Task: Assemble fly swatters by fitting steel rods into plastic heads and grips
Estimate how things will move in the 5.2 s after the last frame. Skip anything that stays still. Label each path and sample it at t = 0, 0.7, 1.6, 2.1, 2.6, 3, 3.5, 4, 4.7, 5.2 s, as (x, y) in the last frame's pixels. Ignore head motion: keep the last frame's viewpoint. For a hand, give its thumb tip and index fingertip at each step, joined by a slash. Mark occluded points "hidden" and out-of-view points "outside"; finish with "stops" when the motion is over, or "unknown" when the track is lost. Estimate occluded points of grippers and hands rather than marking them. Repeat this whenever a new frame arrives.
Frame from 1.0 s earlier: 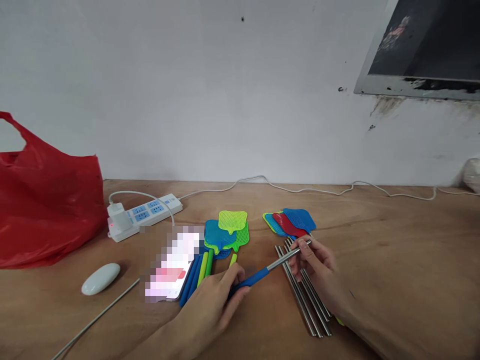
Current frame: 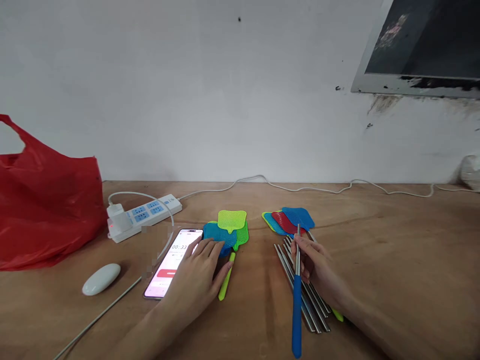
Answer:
steel rod: (298, 258) (301, 261) (301, 285) (288, 290) (290, 293) (293, 286) (296, 292) (295, 285) (317, 245) (316, 245)
blue plastic grip: (297, 316) (312, 322) (361, 327) (354, 330) (356, 332) (351, 327) (351, 336) (348, 335) (350, 295) (346, 289)
blue swatter head: (219, 236) (224, 246) (236, 253) (237, 255) (231, 260) (236, 249) (233, 252) (243, 235) (293, 215) (293, 219)
left hand: (230, 261)/(228, 248) (219, 268)/(230, 253) (221, 264)/(247, 254) (222, 268)/(248, 255) (232, 280)/(248, 272) (234, 272)/(241, 242) (231, 248)/(226, 226) (216, 235)/(220, 220) (229, 259)/(233, 259) (229, 258)/(228, 246)
right hand: (294, 236)/(293, 255) (292, 235)/(295, 256) (284, 268)/(291, 304) (274, 285)/(273, 308) (273, 292)/(270, 310) (272, 281)/(275, 298) (268, 285)/(297, 297) (272, 268)/(276, 283) (313, 241)/(310, 241) (299, 240)/(299, 244)

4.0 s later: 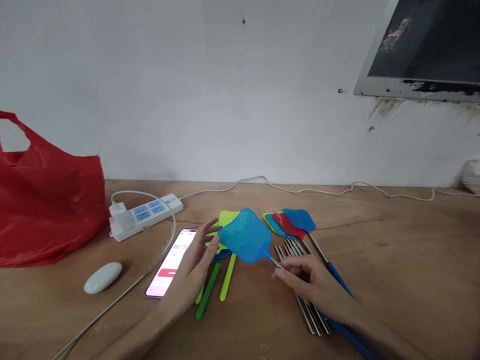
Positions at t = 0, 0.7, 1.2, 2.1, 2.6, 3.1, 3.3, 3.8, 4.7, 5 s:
steel rod: (297, 286) (318, 247) stops
blue plastic grip: (350, 337) (351, 297) (348, 292) (341, 279) stops
blue swatter head: (245, 236) (295, 217) stops
steel rod: hidden hidden hidden (291, 287) (292, 284) (288, 258) (287, 247) (282, 259) (303, 284) (304, 283)
lime plastic grip: (228, 277) (228, 277) (228, 277) (228, 277) (229, 276) (238, 272) (242, 270) (243, 278) (354, 333) (354, 330)
left hand: (218, 236)/(222, 221) (230, 260)/(235, 260) (230, 259)/(230, 246) (230, 264)/(233, 248) (233, 266)/(230, 263) (238, 272)/(237, 277) (238, 274)/(238, 277) (243, 278)/(241, 284) (225, 255)/(228, 247) (242, 244)/(239, 227)
right hand: (274, 269)/(277, 284) (314, 243)/(311, 243) (300, 241)/(300, 246) (286, 274)/(279, 273) (288, 281)/(279, 268) (302, 233)/(295, 241) (306, 232)/(298, 237) (286, 256)/(280, 263) (282, 256)/(285, 281) (281, 255)/(286, 281)

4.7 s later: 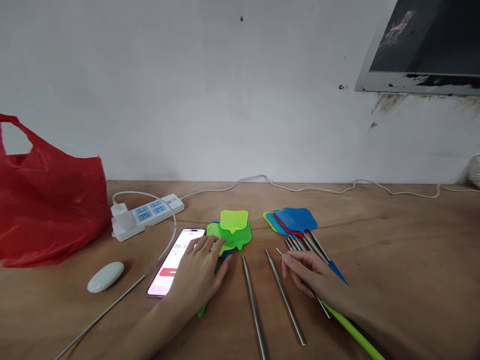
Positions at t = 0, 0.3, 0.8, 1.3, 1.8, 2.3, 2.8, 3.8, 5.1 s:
steel rod: (304, 283) (305, 282) (304, 291) (305, 286) (304, 286) (304, 290) (304, 288) (304, 282) (276, 276)
lime plastic grip: (355, 333) (355, 330) (359, 337) (358, 335) (358, 335) (357, 331) (357, 326) (356, 317) hidden
lime swatter head: (234, 219) (234, 218) (236, 236) (241, 246) (243, 259) (239, 241) (242, 244) (245, 243) (202, 235)
left hand: (226, 255)/(228, 247) (242, 243)/(239, 227) (244, 259)/(241, 236) (239, 253)/(243, 249) (242, 252)/(241, 225) (231, 230)/(230, 221) (234, 234)/(234, 231) (235, 236)/(232, 234) (227, 255)/(244, 265)
right hand: (282, 255)/(286, 280) (281, 255)/(287, 280) (276, 267)/(288, 289) (277, 263)/(285, 284) (276, 263)/(284, 284) (276, 275)/(270, 289) unknown

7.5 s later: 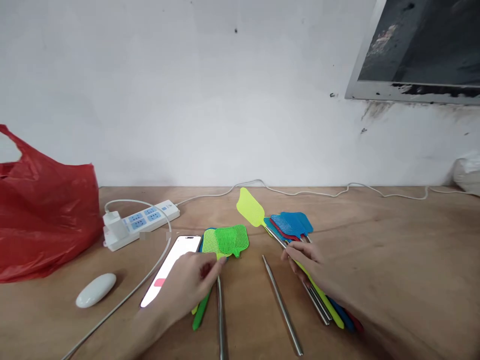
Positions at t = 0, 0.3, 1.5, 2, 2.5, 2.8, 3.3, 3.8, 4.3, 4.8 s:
steel rod: (282, 244) (290, 246) (308, 250) hidden hidden hidden hidden hidden hidden hidden
lime plastic grip: (323, 296) (326, 300) (339, 294) hidden hidden hidden hidden hidden hidden hidden
lime swatter head: (251, 207) (263, 202) (288, 221) (282, 225) stops
steel rod: (221, 316) (234, 315) (299, 311) (297, 312) (293, 286) (291, 286) (287, 286) (255, 299) stops
steel rod: (282, 304) (282, 304) (282, 304) (297, 301) (299, 285) (298, 285) (296, 287) (276, 296) stops
left hand: (225, 259)/(207, 281) (240, 296)/(229, 311) (241, 299)/(243, 309) (241, 299)/(243, 308) (241, 299)/(243, 308) (241, 300)/(243, 308) (242, 298)/(243, 307) (229, 270)/(232, 255) (233, 278)/(235, 253) (232, 279)/(236, 259)
right hand: (282, 245)/(284, 260) (281, 248)/(291, 257) (312, 252)/(316, 259) (287, 278)/(295, 266) (282, 263)/(289, 264) (284, 265)/(290, 259) (282, 265)/(291, 259) (302, 266)/(302, 269) (294, 269)/(300, 275) (296, 276)/(300, 279)

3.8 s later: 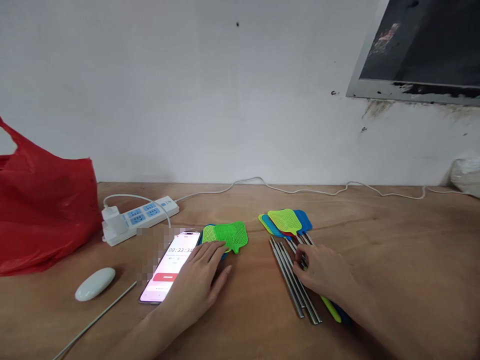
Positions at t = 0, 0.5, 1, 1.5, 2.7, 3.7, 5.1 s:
steel rod: hidden (302, 279) (299, 281) (303, 273) (277, 260) (278, 265) (296, 258)
green plastic grip: hidden hidden hidden hidden (230, 290) (246, 305) (329, 316)
green swatter head: (232, 236) (232, 236) (233, 238) (233, 250) (234, 251) (234, 251) (245, 271)
left hand: (229, 265)/(231, 250) (232, 273)/(234, 249) (231, 274)/(235, 255) (229, 269)/(235, 256) (232, 293)/(231, 296) (240, 287)/(237, 294) (231, 272)/(234, 259)
right hand: (301, 262)/(300, 265) (292, 265)/(299, 271) (294, 272)/(298, 275) (289, 241)/(296, 264) (288, 241)/(281, 253) (279, 250)/(271, 269) (288, 242)/(282, 262)

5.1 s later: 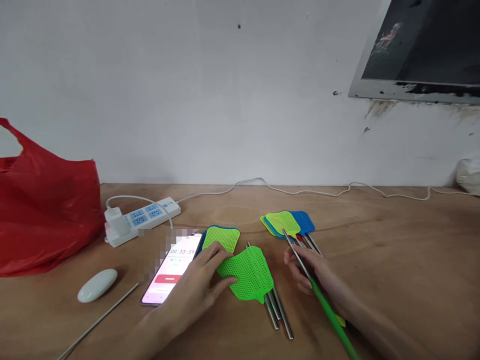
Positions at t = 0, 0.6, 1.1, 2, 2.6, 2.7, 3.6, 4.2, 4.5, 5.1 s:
steel rod: (299, 260) (289, 287) (286, 286) (289, 295) (287, 280) (285, 278) (280, 296) (279, 297) (276, 292) (272, 286)
green plastic grip: (334, 320) (352, 328) (346, 328) (344, 332) (334, 308) (332, 308) hidden hidden hidden hidden
green swatter head: (247, 273) (230, 250) (230, 251) (235, 257) (232, 245) (229, 247) (218, 259) (199, 246) (192, 246) (220, 236)
left hand: (233, 274)/(235, 261) (223, 245)/(220, 242) (223, 248)/(222, 244) (229, 257)/(228, 246) (223, 246)/(219, 240) (220, 247)/(215, 231) (232, 277)/(252, 288) (236, 277)/(246, 286) (268, 301)/(261, 308) (219, 226)/(217, 219)
right hand: (291, 244)/(284, 264) (278, 281)/(274, 307) (274, 286)/(268, 301) (271, 287)/(271, 308) (281, 279)/(277, 287) (282, 277)/(278, 286) (279, 298)/(296, 330) (299, 313)/(293, 328) unknown

